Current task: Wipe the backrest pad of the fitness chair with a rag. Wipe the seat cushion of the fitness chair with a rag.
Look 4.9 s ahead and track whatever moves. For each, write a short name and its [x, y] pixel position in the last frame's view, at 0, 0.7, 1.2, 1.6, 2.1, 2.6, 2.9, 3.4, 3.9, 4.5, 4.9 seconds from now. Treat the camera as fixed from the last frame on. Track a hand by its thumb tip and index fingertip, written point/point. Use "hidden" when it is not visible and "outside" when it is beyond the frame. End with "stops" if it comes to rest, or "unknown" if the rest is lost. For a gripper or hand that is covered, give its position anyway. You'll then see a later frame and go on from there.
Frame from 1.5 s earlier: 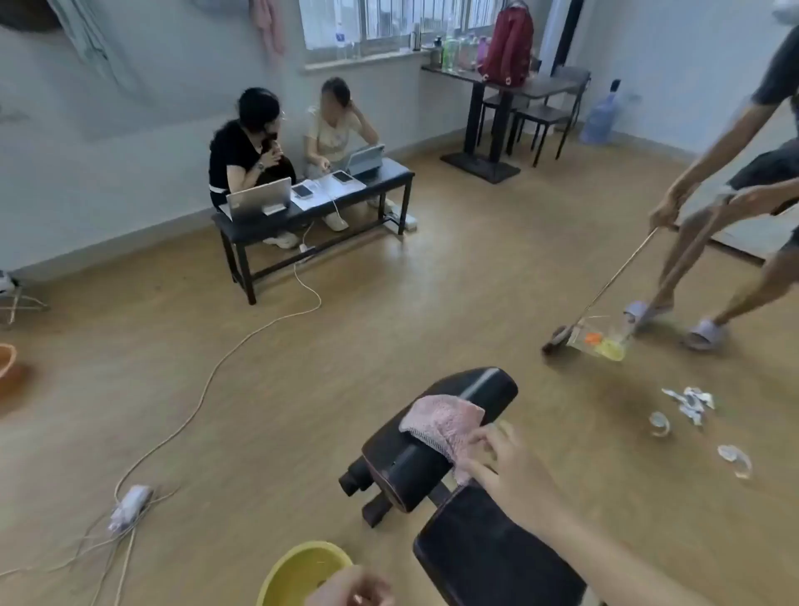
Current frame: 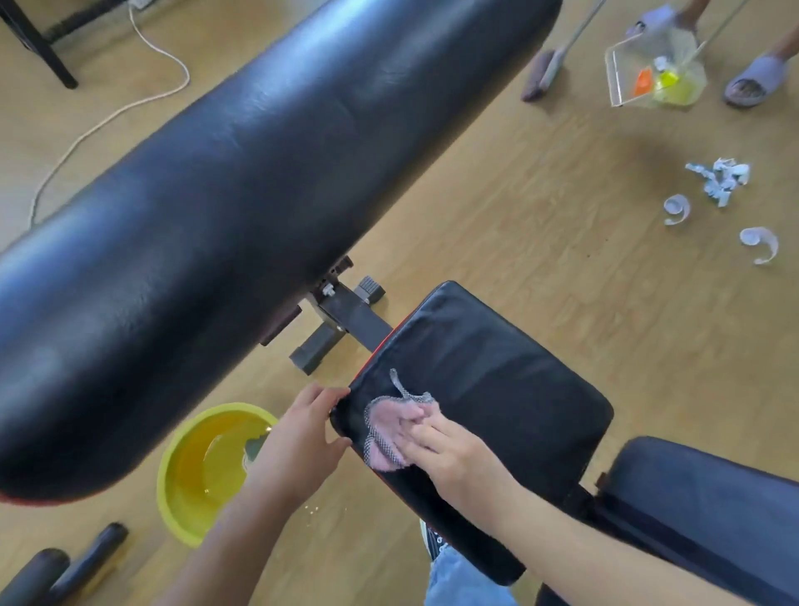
pink cleaning rag: [395, 430] [415, 322] [368, 491] [432, 463] [557, 370] [578, 435] [483, 589] [322, 441] [435, 284] [618, 401] [569, 488]
left hand: [354, 438]/[353, 393] [355, 433]/[355, 386] [358, 438]/[355, 394] [364, 435]/[357, 391] [360, 435]/[353, 390] [359, 440]/[351, 389] [357, 444]/[346, 387] [309, 455]/[301, 404] [369, 416]/[353, 391] [369, 422]/[346, 392] [369, 420]/[347, 395]
right hand: [425, 432]/[408, 434] [431, 345]/[424, 339] [384, 477]/[389, 471] [458, 433]/[459, 449] [555, 389]/[545, 390] [596, 435]/[585, 449] [528, 600]/outside [338, 460]/[336, 449] [450, 273]/[459, 283] [625, 412]/[615, 422] [583, 518]/[574, 523]

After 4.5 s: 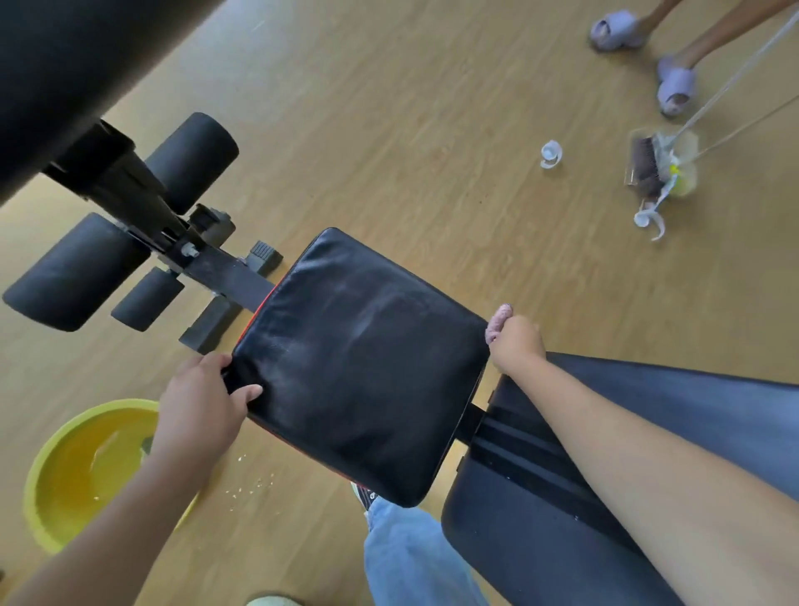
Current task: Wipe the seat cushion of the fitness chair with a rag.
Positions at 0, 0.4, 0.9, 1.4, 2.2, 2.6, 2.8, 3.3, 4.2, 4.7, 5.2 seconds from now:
pink cleaning rag: [498, 325] [459, 410] [333, 576] outside outside outside outside outside outside outside outside
left hand: [256, 386]/[227, 361] [255, 384]/[229, 364] [211, 493]/[187, 444] outside outside outside outside outside outside outside outside
right hand: [505, 334]/[497, 343] [473, 433]/[465, 439] [362, 531]/[377, 561] outside outside outside outside outside outside unknown

